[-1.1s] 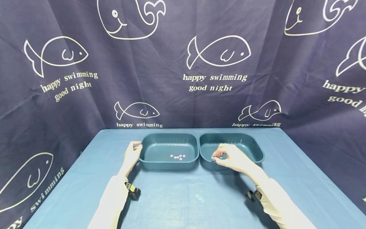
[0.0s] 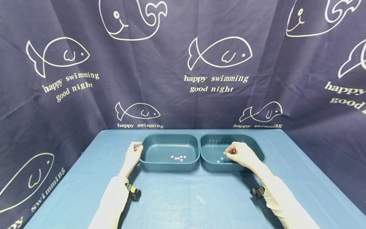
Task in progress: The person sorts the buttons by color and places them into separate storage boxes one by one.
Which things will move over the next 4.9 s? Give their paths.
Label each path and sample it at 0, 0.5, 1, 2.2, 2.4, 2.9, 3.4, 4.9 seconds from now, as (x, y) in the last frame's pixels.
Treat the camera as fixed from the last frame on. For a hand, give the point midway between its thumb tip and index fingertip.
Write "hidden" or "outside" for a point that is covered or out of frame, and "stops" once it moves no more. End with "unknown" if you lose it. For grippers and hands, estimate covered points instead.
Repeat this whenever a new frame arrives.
right hand: (229, 155) (232, 154) (235, 153) (237, 153) (235, 153) (227, 153) (217, 161) (205, 191)

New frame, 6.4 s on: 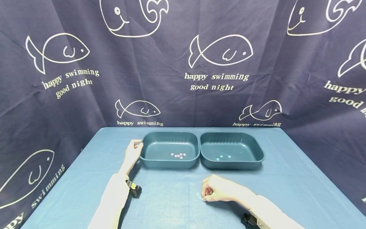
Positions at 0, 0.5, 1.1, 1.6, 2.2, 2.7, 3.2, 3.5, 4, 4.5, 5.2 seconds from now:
small light blue button: (203, 199) (202, 198) (202, 189) (209, 169) (218, 154) (224, 147) (228, 146) (227, 147) (228, 146) (225, 154) (225, 154)
right hand: (208, 200) (209, 198) (208, 188) (214, 169) (222, 155) (229, 148) (234, 147) stops

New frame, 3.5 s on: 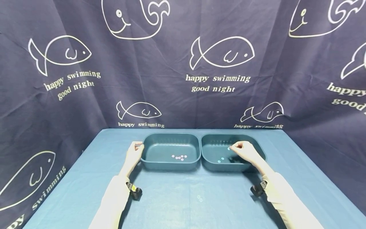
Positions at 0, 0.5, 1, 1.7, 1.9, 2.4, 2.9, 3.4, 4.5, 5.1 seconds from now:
small light blue button: (229, 149) (229, 148) (226, 157) stops
right hand: (235, 149) (235, 149) (236, 149) (235, 150) (235, 150) (228, 150) (218, 158) (208, 172) (204, 195) (205, 200)

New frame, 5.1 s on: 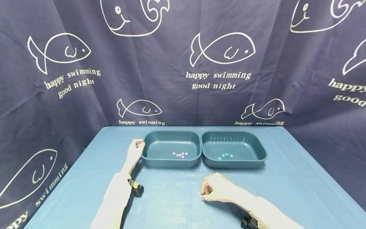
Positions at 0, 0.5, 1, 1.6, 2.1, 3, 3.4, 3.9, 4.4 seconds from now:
small light blue button: (202, 198) (201, 198) (200, 197) (201, 185) (204, 171) (212, 153) (215, 150) (218, 149) (220, 148)
right hand: (206, 197) (206, 199) (206, 197) (206, 185) (208, 172) (216, 154) (219, 152) (222, 150) (224, 149)

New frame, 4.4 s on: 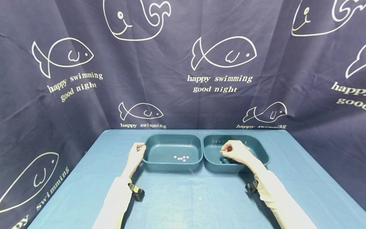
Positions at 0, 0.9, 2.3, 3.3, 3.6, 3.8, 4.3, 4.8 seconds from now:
right hand: (225, 153) (227, 152) (214, 162) (202, 185) (202, 190) (203, 192) (204, 200) (204, 200)

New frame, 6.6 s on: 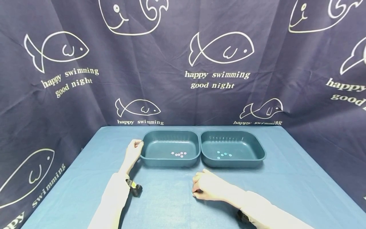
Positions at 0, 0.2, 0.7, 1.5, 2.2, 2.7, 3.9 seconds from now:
small light blue button: (193, 195) (193, 194) (194, 189) (198, 174) (209, 156) (216, 151) (232, 146)
right hand: (197, 195) (197, 195) (198, 191) (202, 174) (214, 156) (221, 151) (239, 146)

